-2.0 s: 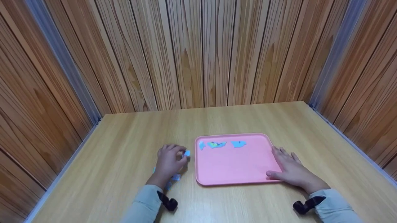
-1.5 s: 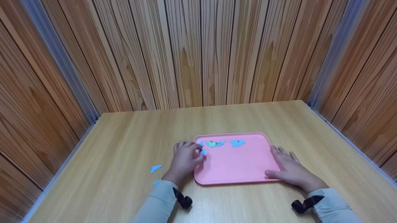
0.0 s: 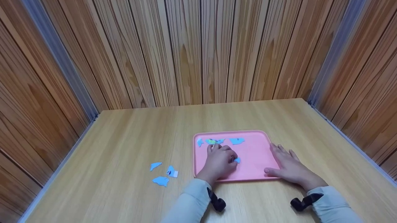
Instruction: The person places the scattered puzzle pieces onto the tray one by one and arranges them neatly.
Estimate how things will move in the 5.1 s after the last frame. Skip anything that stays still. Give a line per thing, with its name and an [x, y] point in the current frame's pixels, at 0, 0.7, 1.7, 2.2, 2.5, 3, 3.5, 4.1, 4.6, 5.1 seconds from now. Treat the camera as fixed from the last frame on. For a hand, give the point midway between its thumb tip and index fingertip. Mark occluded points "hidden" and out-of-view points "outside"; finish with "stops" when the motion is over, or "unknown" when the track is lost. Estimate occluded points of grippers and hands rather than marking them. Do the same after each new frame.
small blue puzzle piece with red mark: [238, 160] hidden [246, 153] [252, 147] [254, 144] [253, 141] stops
left hand: [241, 161] [243, 167] [256, 162] [261, 154] [261, 150] [261, 146] [262, 147] [254, 151] [229, 152] [189, 157]

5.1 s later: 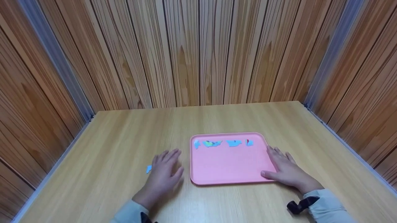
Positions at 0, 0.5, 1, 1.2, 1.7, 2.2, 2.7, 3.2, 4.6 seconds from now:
narrow triangular blue puzzle piece: [150, 168] [150, 168] [154, 166] [154, 166] [163, 160] [182, 156] [196, 155] [205, 154] [204, 156]
left hand: [186, 159] [159, 163] [157, 166] [156, 167] [166, 160] [185, 155] [199, 153] [207, 151] [207, 152]

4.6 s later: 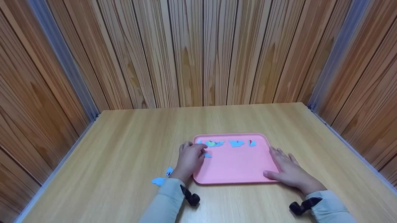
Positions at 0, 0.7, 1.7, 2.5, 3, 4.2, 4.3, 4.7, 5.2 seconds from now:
blue puzzle piece with white corner: [169, 172] hidden [171, 173] [171, 173] [177, 164] [210, 160] [213, 161] [218, 163] [222, 161]
left hand: [210, 151] [194, 150] [181, 168] [180, 168] [184, 159] [217, 157] [219, 157] [224, 159] [228, 156]

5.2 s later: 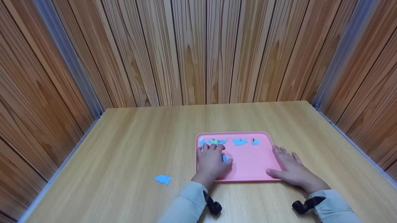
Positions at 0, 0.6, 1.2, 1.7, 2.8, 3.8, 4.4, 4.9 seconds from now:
left hand: [231, 154] [231, 163] [232, 169] [232, 164] [228, 160] [172, 171] [171, 179] [170, 180]

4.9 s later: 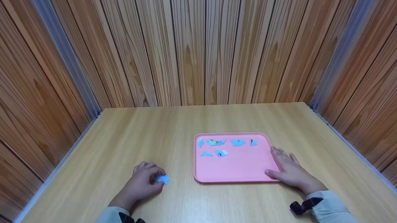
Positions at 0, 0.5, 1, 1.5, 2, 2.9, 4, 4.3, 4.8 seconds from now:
wide plain blue puzzle piece: [162, 179] [166, 176] [177, 170] [190, 162] [210, 162] [235, 158] [239, 162] stops
left hand: [168, 180] [171, 177] [182, 170] [195, 163] [215, 162] [240, 158] [243, 162] [244, 164] [247, 172]

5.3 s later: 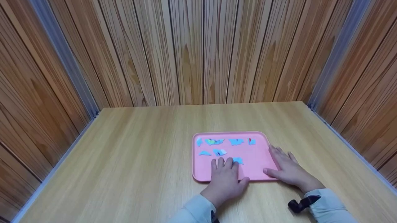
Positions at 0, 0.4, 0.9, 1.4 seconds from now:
wide plain blue puzzle piece: [237, 160] [237, 160] [238, 154] [237, 152]
left hand: [247, 171] [249, 172] [249, 164] [248, 162]

